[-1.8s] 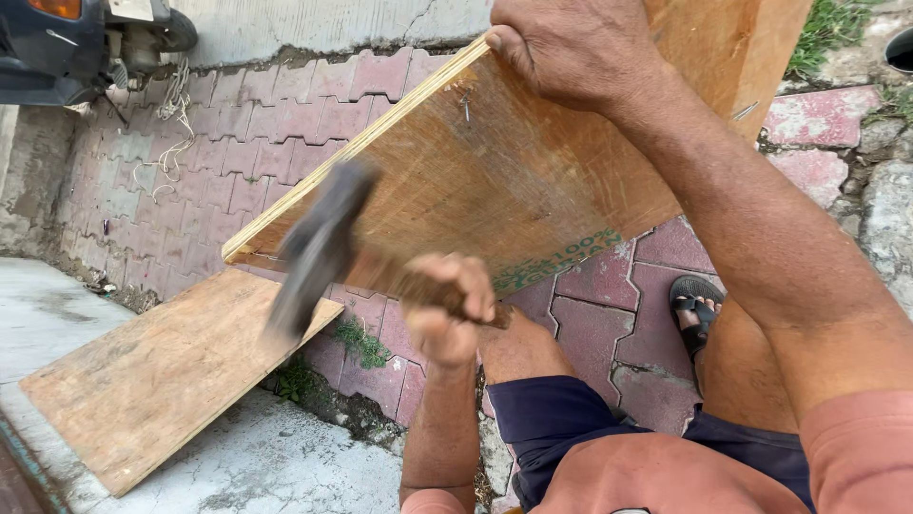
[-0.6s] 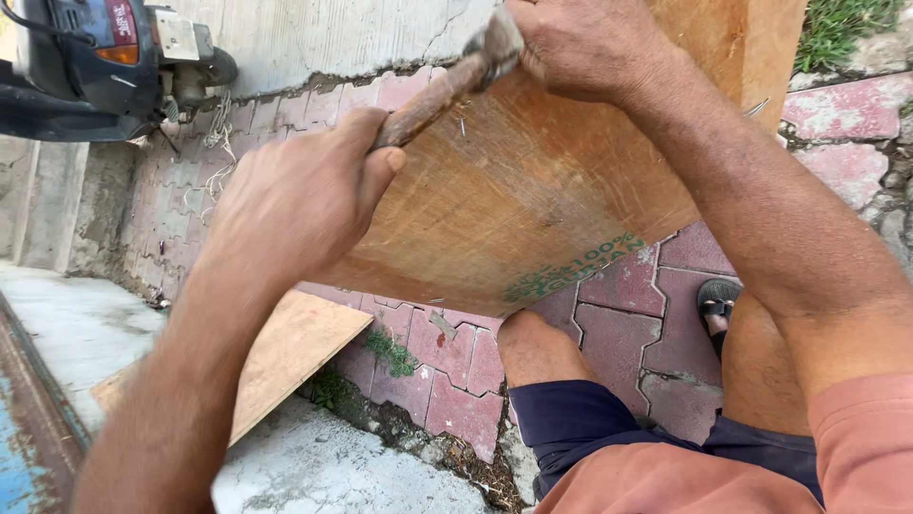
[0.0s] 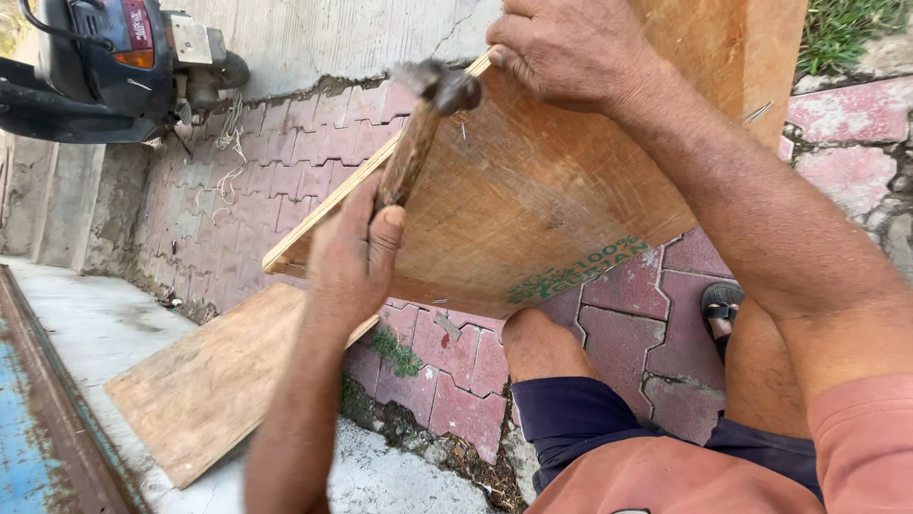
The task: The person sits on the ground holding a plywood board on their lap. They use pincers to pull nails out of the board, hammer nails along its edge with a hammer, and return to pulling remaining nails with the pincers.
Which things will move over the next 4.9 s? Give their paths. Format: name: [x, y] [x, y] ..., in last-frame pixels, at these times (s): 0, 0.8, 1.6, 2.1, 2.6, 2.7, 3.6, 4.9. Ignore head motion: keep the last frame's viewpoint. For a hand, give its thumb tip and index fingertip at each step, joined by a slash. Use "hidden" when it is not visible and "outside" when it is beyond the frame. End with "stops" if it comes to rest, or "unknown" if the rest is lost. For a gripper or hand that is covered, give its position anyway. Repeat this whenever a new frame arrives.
plywood board with green stamp: [535, 178] [534, 182] [540, 174] [535, 167] [506, 183] [506, 197] [504, 206] [519, 169]
wooden-handled hammer: [414, 146] [359, 164] [406, 215] [406, 212] [318, 141] [305, 111] [346, 96] [340, 94]
left hand: [406, 202]/[390, 166] [379, 232]/[343, 172] [410, 254]/[429, 226] [417, 244]/[449, 214] [354, 186]/[352, 175] [337, 157]/[332, 152] [366, 137]/[366, 155] [363, 131]/[356, 130]
right hand: [499, 60]/[511, 51] [504, 56]/[519, 50] [506, 52]/[519, 45] [515, 47]/[522, 31] [518, 59]/[518, 13] [514, 71]/[510, 18] [482, 101]/[448, 65] unknown

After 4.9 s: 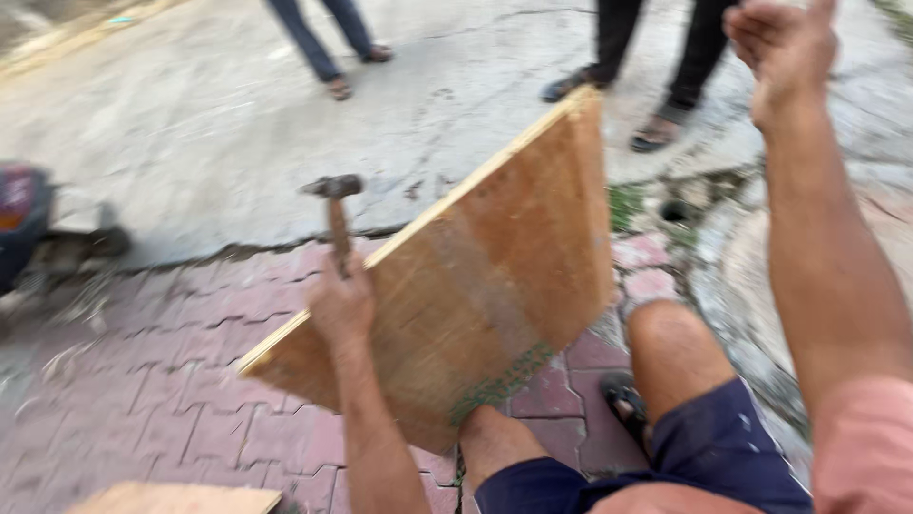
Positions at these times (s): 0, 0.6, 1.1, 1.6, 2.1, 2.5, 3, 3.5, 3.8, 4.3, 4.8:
plywood board with green stamp: [471, 278] [476, 286] [476, 288] [474, 286] [472, 285] [470, 286] [464, 277] [459, 286] [464, 296] stops
wooden-handled hammer: [338, 228] [344, 221] [347, 220] [346, 225] [348, 220] [347, 223] [350, 229] [358, 226] [354, 230] [342, 236] [319, 253]
left hand: [356, 252]/[341, 257] [360, 249]/[346, 262] [361, 247]/[348, 263] [364, 252]/[348, 262] [364, 250]/[351, 264] [364, 252]/[351, 266] [367, 259]/[354, 271] [373, 254]/[358, 264] [370, 259]/[356, 272] [360, 265]/[345, 278] [339, 272]/[320, 283]
right hand: outside [723, 147]/[701, 173] [705, 167]/[740, 201] [640, 254]/[691, 259] [594, 279]/[601, 263] [620, 216]/[646, 202] [496, 228]/[465, 186] [458, 223]/[457, 194] [449, 233]/[454, 200] [442, 241]/[463, 206] [422, 244]/[448, 213]

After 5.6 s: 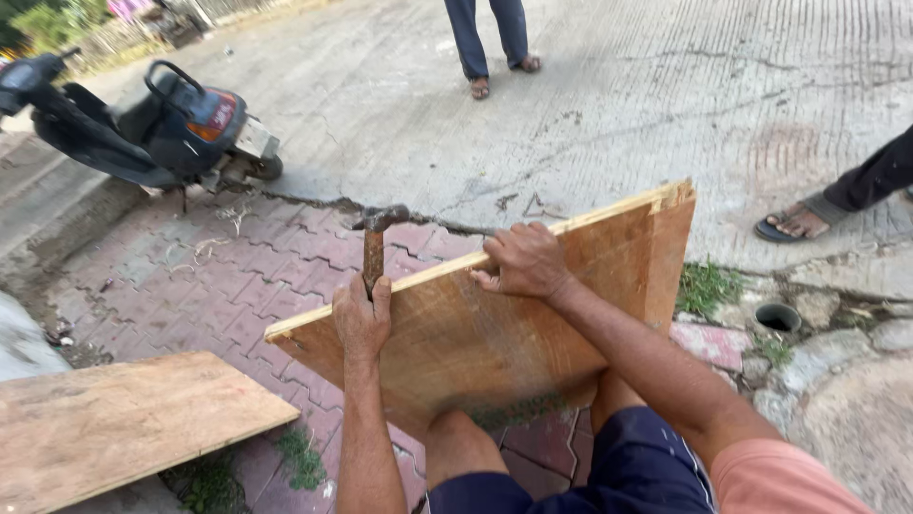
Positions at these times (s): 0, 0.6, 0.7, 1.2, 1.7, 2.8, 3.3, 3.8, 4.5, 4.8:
wooden-handled hammer: [374, 254] [381, 249] [380, 251] [378, 248] [405, 263] [380, 274] [365, 275] [435, 299] [399, 336] [448, 359]
left hand: [387, 276]/[370, 273] [393, 272]/[378, 273] [394, 272]/[378, 276] [393, 265]/[375, 265] [403, 298]/[385, 288] [394, 288]/[379, 255] [386, 296]/[372, 267] [419, 322]/[404, 286] [419, 363]/[416, 354] [470, 391]/[469, 377]
right hand: [473, 272]/[502, 256] [478, 278]/[504, 254] [479, 279]/[504, 254] [473, 278]/[499, 252] [484, 285]/[503, 254] [501, 290]/[484, 253] [501, 290]/[485, 254] unknown

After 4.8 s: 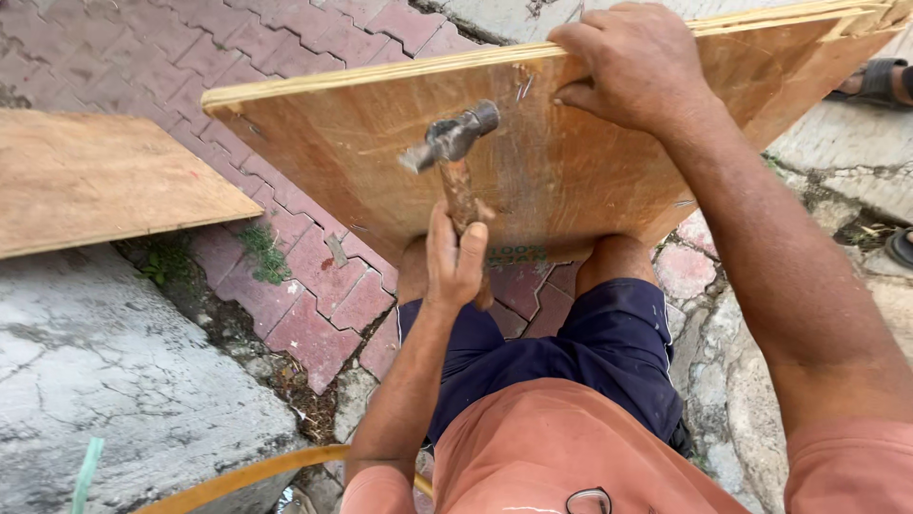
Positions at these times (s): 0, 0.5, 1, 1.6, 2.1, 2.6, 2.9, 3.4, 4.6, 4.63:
plywood board with green stamp: [528, 154] [528, 148] [520, 137] [514, 144] [535, 141] [524, 156] [523, 154] [526, 146] [509, 150] [505, 153]
wooden-handled hammer: [456, 183] [499, 216] [540, 193] [550, 153] [525, 179] [541, 229] [532, 262] [536, 214] [551, 172] [550, 175]
left hand: [478, 227]/[477, 210] [541, 196]/[539, 197] [577, 174]/[569, 191] [586, 170]/[581, 185] [579, 165]/[577, 187] [589, 183]/[580, 208] [585, 198]/[581, 214] [591, 185]/[591, 196] [593, 166]/[592, 179] [592, 167]/[592, 181]
right hand: [562, 100]/[567, 44] [581, 103]/[588, 47] [589, 103]/[596, 45] [589, 105]/[600, 47] [589, 111]/[596, 53] [590, 114]/[584, 54] [584, 116]/[577, 50] [585, 107]/[578, 40] [585, 109]/[582, 48] [587, 109]/[582, 49]

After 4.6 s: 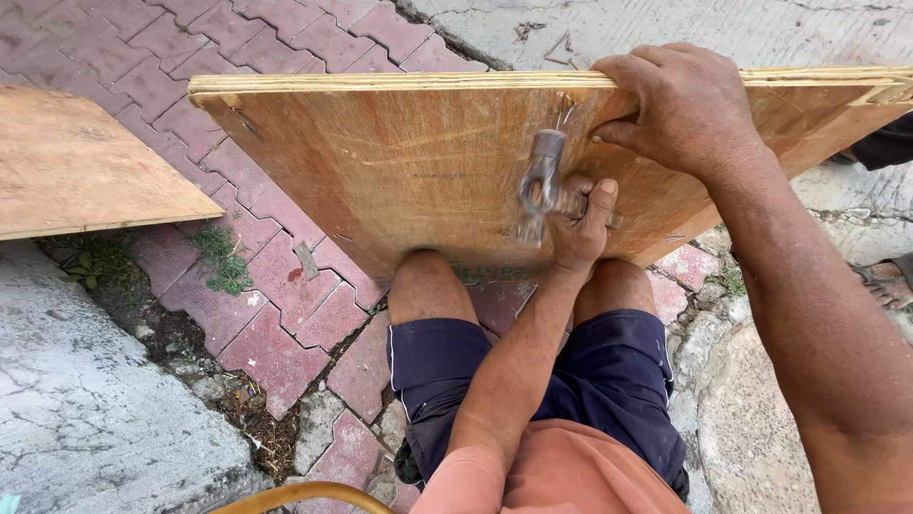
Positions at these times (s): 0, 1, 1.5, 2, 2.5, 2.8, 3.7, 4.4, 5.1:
plywood board with green stamp: [516, 171] [532, 174] [536, 175] [546, 176] [539, 185] [542, 185] [550, 185] [546, 188] [530, 189]
wooden-handled hammer: [556, 197] [517, 242] [453, 142] [448, 8] [446, 43] [453, 44] [446, 44] [467, 32] [446, 62]
left hand: [601, 193]/[599, 206] [559, 245]/[554, 248] [462, 176]/[432, 146] [465, 46]/[431, 65] [470, 76]/[433, 92] [475, 78]/[437, 94] [467, 80]/[429, 95] [476, 74]/[440, 86] [463, 91]/[424, 99]
right hand: [606, 133]/[609, 72] [589, 139]/[595, 76] [587, 123]/[596, 74] [575, 89]/[560, 72] [542, 105]/[528, 105] [550, 104]/[531, 88] [540, 98]/[517, 84] [532, 86]/[548, 103] [529, 93]/[530, 99]

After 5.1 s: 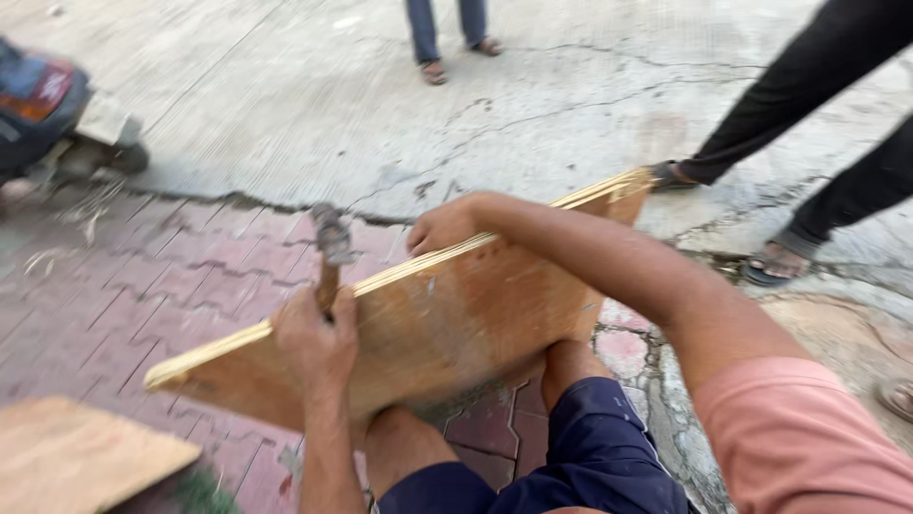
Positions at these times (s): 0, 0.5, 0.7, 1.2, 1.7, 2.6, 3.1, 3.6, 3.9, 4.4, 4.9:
plywood board with green stamp: [435, 331] [436, 336] [438, 338] [442, 331] [433, 329] [434, 332] [441, 326] [438, 322] [424, 337] [412, 325] [376, 325]
wooden-handled hammer: [330, 274] [317, 272] [323, 274] [332, 264] [330, 263] [328, 261] [318, 267] [316, 258] [336, 226] [301, 395] outside
left hand: [348, 289]/[324, 304] [346, 281]/[326, 301] [348, 279]/[325, 300] [352, 270]/[331, 286] [351, 272]/[328, 292] [348, 268]/[325, 286] [342, 274]/[318, 294] [340, 273]/[321, 268] [350, 252]/[329, 250] [316, 410]/[326, 406] outside
right hand: [404, 265]/[411, 265] [393, 93]/[396, 99] [421, 28]/[427, 43] [461, 26]/[497, 16] outside [471, 219]/[457, 169] unknown

